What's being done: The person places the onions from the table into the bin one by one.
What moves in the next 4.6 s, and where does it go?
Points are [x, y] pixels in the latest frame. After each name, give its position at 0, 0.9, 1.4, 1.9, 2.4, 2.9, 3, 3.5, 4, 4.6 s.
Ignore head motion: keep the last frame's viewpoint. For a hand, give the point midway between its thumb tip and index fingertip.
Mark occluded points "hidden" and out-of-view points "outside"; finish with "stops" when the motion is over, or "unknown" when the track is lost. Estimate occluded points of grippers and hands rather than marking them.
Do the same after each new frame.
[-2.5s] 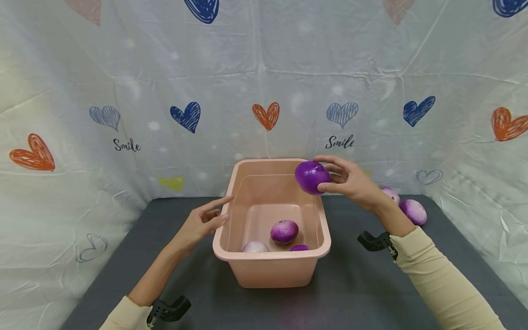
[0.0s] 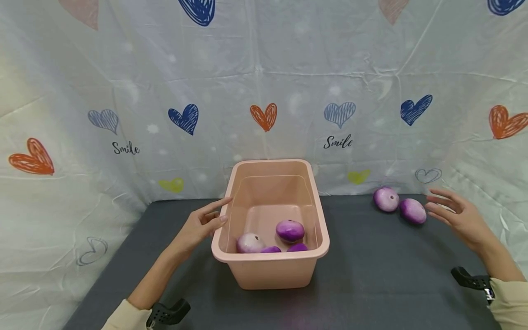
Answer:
purple and white onion: [412, 212] [412, 212] [412, 212] [412, 210] [415, 212] [418, 210] [418, 209] [409, 202] [392, 193] [363, 184]
right hand: [408, 198] [406, 207] [397, 203] [391, 204] [394, 207] [398, 205] [398, 204] [390, 196] [373, 187] [345, 180]

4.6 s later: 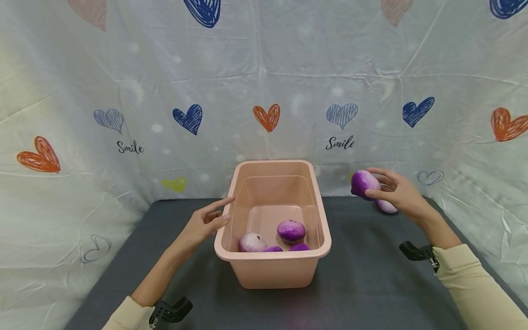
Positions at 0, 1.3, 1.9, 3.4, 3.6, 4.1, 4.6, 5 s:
purple and white onion: [365, 185] [307, 175] [285, 208] [270, 208] stops
right hand: [347, 181] [290, 171] [279, 176] [370, 190] [378, 193] [379, 197] [373, 196] [369, 195]

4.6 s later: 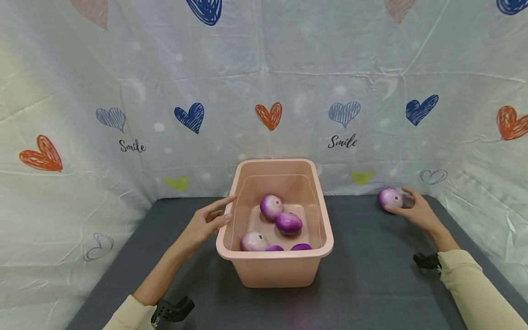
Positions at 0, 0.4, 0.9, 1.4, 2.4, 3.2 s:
purple and white onion: [390, 199] [390, 199] [389, 200] [389, 202] [387, 195] [341, 176]
right hand: [375, 195] [371, 194] [367, 195] [367, 196] [369, 189] [327, 172]

